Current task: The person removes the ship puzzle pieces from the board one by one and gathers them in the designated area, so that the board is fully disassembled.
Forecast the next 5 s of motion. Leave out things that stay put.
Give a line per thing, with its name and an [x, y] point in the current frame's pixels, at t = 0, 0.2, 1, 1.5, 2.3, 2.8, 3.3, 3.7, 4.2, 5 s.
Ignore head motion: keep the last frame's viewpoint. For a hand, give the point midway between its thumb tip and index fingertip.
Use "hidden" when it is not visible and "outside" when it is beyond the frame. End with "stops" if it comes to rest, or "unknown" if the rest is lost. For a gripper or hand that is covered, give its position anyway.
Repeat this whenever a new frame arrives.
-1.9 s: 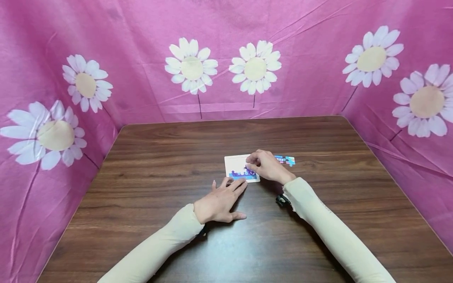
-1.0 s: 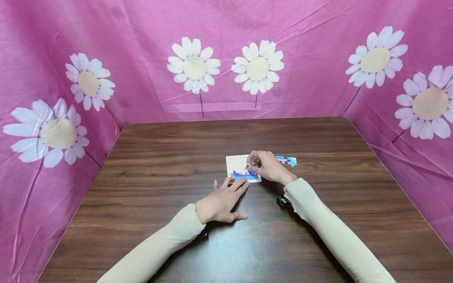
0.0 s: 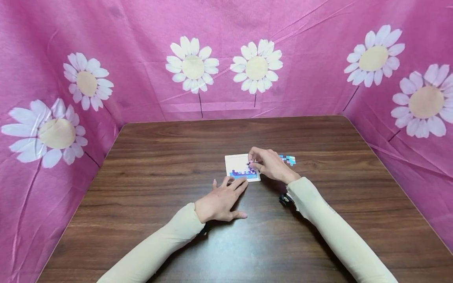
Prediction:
purple puzzle piece: [252, 165] [255, 163] [287, 165] [296, 170] stops
right hand: [255, 164] [258, 162] [289, 162] [300, 169] [297, 166] [274, 160] [254, 158] [242, 165] [238, 173] [238, 173]

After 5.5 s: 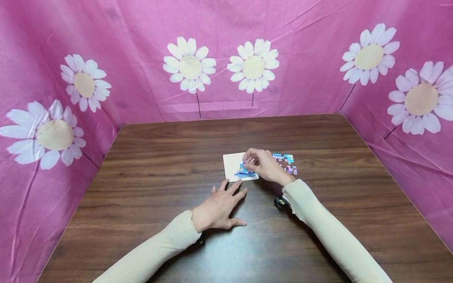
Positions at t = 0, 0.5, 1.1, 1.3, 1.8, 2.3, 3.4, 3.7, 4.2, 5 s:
blue corner puzzle piece: [244, 168] [265, 172] [268, 180] stops
blue edge puzzle piece: [241, 175] [241, 175] [241, 175] [241, 175] [241, 175] [241, 175] [241, 174] [242, 174] [241, 174] [260, 168]
right hand: [248, 165] [269, 169] [272, 178] [272, 178] [267, 167] [257, 161] [246, 171] [247, 173] [247, 174] [266, 165]

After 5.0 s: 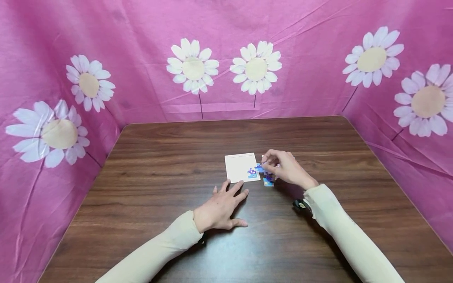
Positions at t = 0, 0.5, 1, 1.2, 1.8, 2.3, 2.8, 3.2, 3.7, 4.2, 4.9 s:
blue edge puzzle piece: [262, 169] [278, 172] [283, 181] stops
right hand: [268, 167] [285, 171] [290, 180] [290, 181] [287, 172] [271, 165] [258, 164] [256, 170] [256, 173] [256, 174] [261, 170]

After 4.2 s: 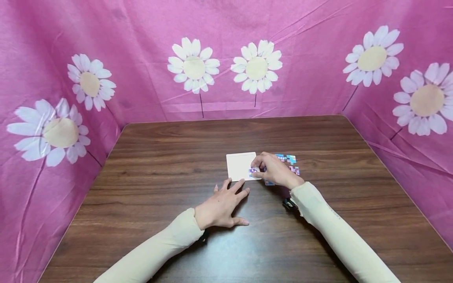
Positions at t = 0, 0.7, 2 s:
blue and purple corner puzzle piece: [254, 171] [258, 171] [299, 176]
right hand: [257, 173] [262, 169] [303, 173]

